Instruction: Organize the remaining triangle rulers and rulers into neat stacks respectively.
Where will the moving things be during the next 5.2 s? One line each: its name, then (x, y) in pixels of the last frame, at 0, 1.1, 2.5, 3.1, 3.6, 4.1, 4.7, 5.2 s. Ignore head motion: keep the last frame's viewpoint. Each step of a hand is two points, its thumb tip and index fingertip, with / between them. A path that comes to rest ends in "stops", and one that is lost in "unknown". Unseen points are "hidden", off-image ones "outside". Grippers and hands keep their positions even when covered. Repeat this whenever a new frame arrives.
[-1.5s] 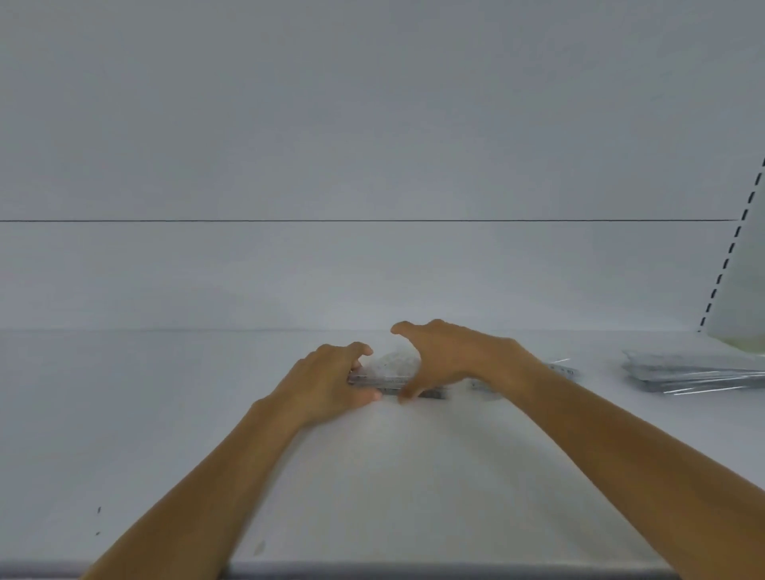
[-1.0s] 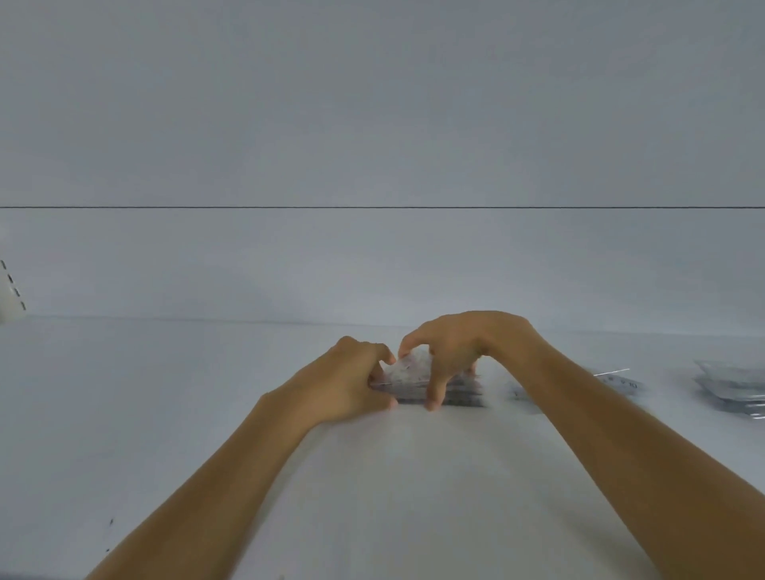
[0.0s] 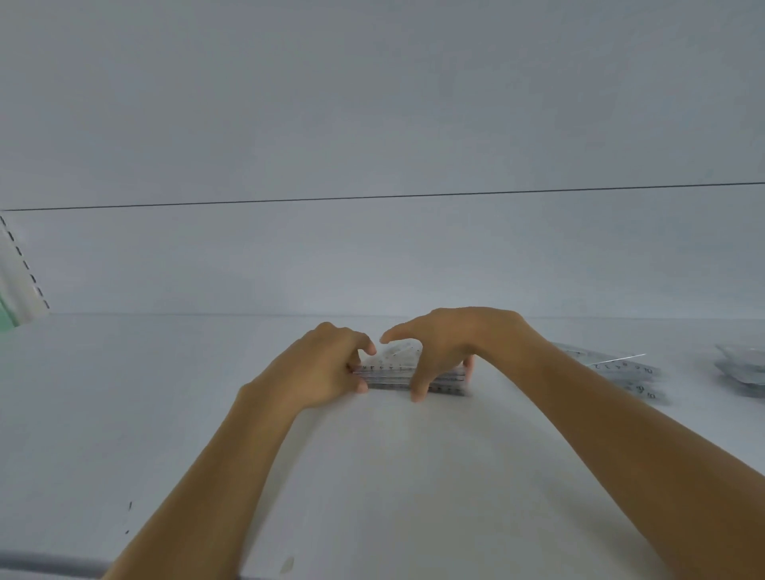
left hand: (366, 380)/(378, 343) (384, 381)/(385, 365) (380, 384)/(388, 337) (367, 370)/(384, 330) (379, 369)/(382, 328) (372, 376)/(383, 340) (373, 384)/(382, 341) (355, 367)/(380, 340)
right hand: (412, 399)/(379, 336) (401, 394)/(391, 348) (422, 376)/(418, 337) (448, 386)/(439, 359) (418, 393)/(397, 324) (419, 397)/(388, 346) (419, 401)/(392, 339) (464, 393)/(460, 372)

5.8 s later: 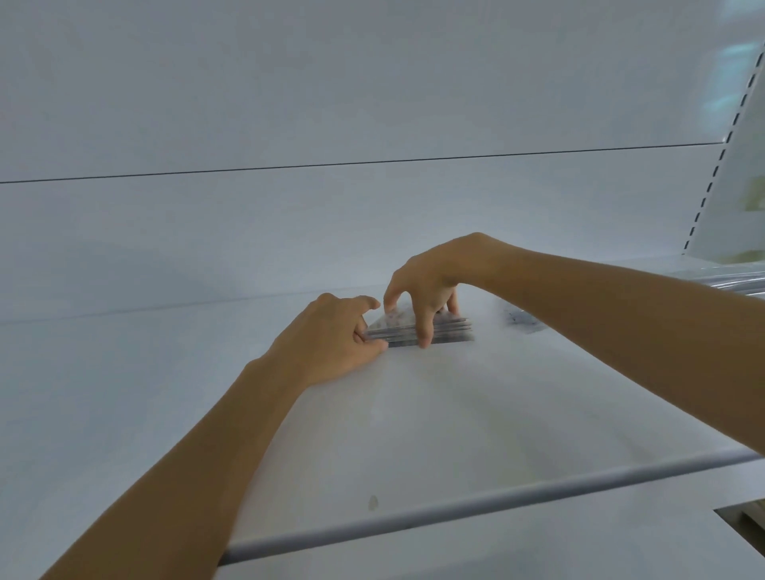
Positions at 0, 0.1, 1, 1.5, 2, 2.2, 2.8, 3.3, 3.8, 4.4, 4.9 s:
left hand: (385, 336)/(382, 297) (384, 328)/(384, 297) (383, 331)/(366, 341) (394, 336)/(372, 336) (384, 329)/(372, 340) (383, 338)/(374, 343) (381, 328)/(366, 344) (384, 342)/(380, 310) (375, 338)/(373, 317) (360, 334)/(376, 314) (380, 348)/(369, 296)
right hand: (423, 349)/(384, 311) (423, 348)/(385, 311) (419, 345)/(388, 308) (422, 353)/(381, 295) (465, 340)/(480, 329) (464, 339)/(476, 333) (458, 336)/(473, 329) (425, 351)/(382, 300) (426, 347)/(387, 313) (466, 340)/(437, 308) (458, 341)/(427, 299)

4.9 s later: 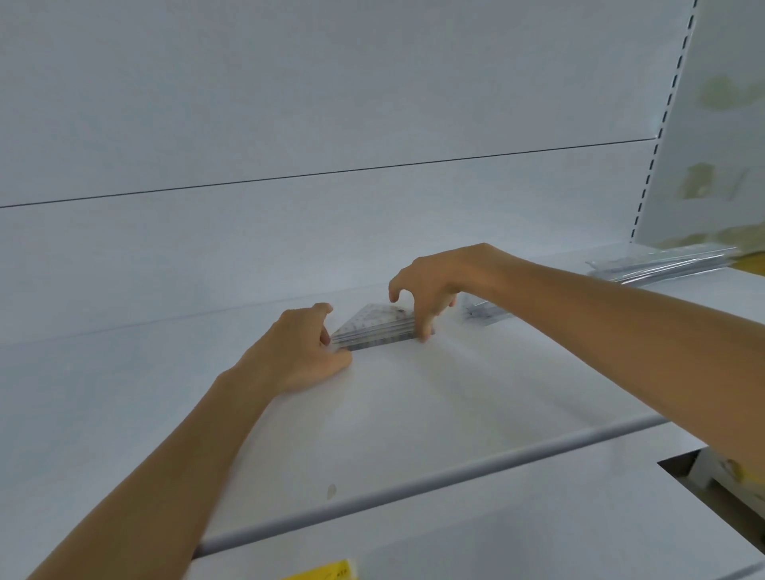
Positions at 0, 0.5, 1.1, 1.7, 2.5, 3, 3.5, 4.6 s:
stack of small clear triangle rulers: (378, 328) (398, 319) stops
stack of long clear triangle rulers: (486, 311) (486, 311) (500, 298) stops
left hand: (346, 349)/(334, 300) (433, 308)/(410, 264) (507, 308)/(464, 275) (508, 299)/(457, 269) (493, 290)/(470, 254) (499, 306)/(464, 263) (489, 309)/(465, 279) (476, 311)/(465, 282)
right hand: (419, 337)/(390, 300) (545, 297)/(503, 241) (541, 310)/(498, 273) (539, 303)/(513, 286) (509, 314)/(462, 270) (506, 313)/(454, 280) (509, 312)/(454, 295) (550, 309)/(496, 275)

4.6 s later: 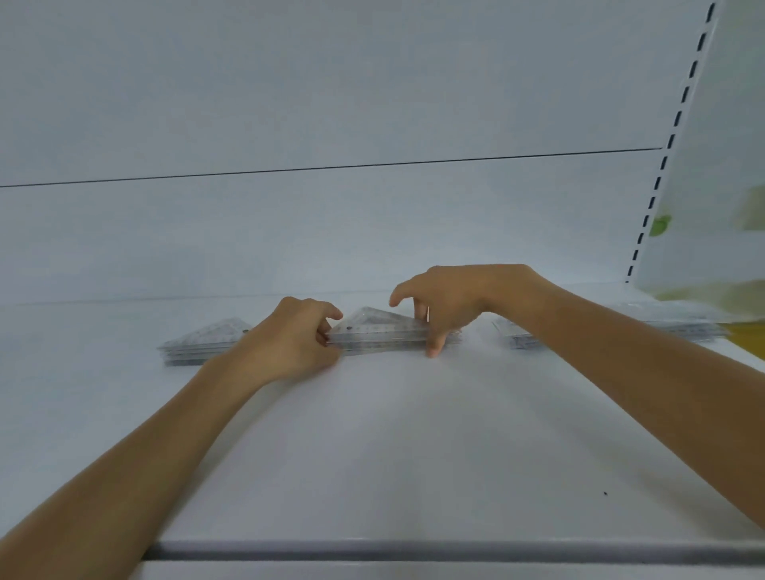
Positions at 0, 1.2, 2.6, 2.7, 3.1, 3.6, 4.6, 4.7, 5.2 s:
left hand: (337, 344)/(346, 307) (350, 346)/(350, 314) (329, 330)/(344, 306) (330, 330)/(344, 298) (350, 324)/(347, 295) (368, 339)/(350, 298) (350, 336)/(344, 296) (351, 336)/(345, 297) (347, 342)/(344, 307)
right hand: (427, 356)/(390, 304) (382, 354)/(345, 311) (448, 347)/(437, 326) (448, 348)/(437, 326) (433, 343)/(436, 325) (414, 341)/(423, 309) (371, 352)/(357, 311) (366, 355)/(356, 313) (421, 350)/(414, 314)

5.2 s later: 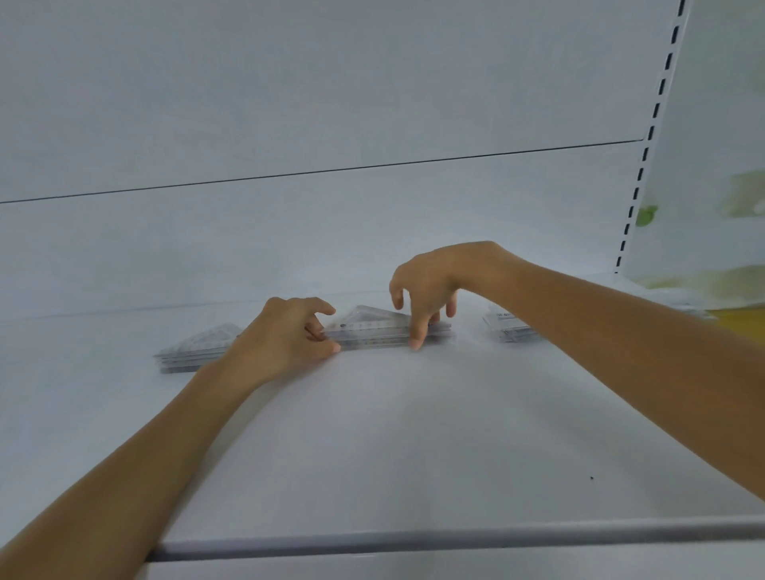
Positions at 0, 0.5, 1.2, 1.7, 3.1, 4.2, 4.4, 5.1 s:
stack of long clear triangle rulers: (381, 330) (381, 328) (411, 326) stops
stack of clear straight rulers: (538, 326) (538, 326) (538, 326) (538, 326) (591, 315) (585, 313) stops
left hand: (341, 343)/(336, 309) (333, 343)/(334, 310) (406, 308)/(403, 263) (565, 341)/(534, 261) (540, 328)/(518, 313) (553, 316)/(520, 312) (563, 319)/(523, 316) (534, 326)/(525, 304)
right hand: (413, 349)/(406, 313) (422, 347)/(418, 317) (469, 298)/(461, 271) (623, 337)/(580, 285) (623, 332)/(600, 298) (603, 333)/(584, 304) (602, 334)/(594, 310) (620, 334)/(594, 298)

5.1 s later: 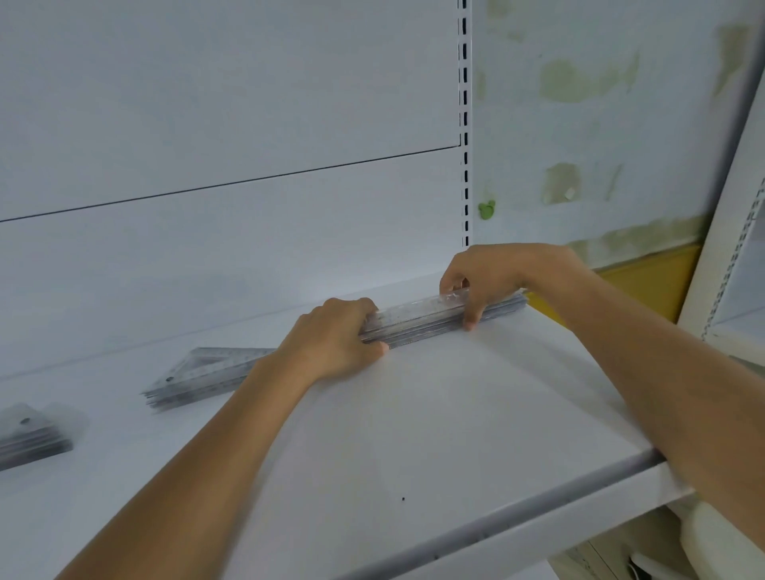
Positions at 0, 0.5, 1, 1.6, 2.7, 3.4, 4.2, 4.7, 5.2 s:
left hand: (383, 337)/(376, 315) (399, 332)/(371, 315) (398, 323)/(368, 327) (354, 273)/(340, 274) (381, 355)/(358, 333) (398, 335)/(332, 315) (384, 356)/(377, 341) (385, 360)/(363, 346) (367, 358)/(352, 351)
right hand: (459, 329)/(439, 297) (450, 321)/(435, 293) (451, 321)/(434, 291) (434, 223)/(434, 226) (499, 252)/(505, 295) (500, 242)/(506, 290) (505, 264)/(506, 292) (505, 276)/(496, 291) (524, 263)/(521, 290)

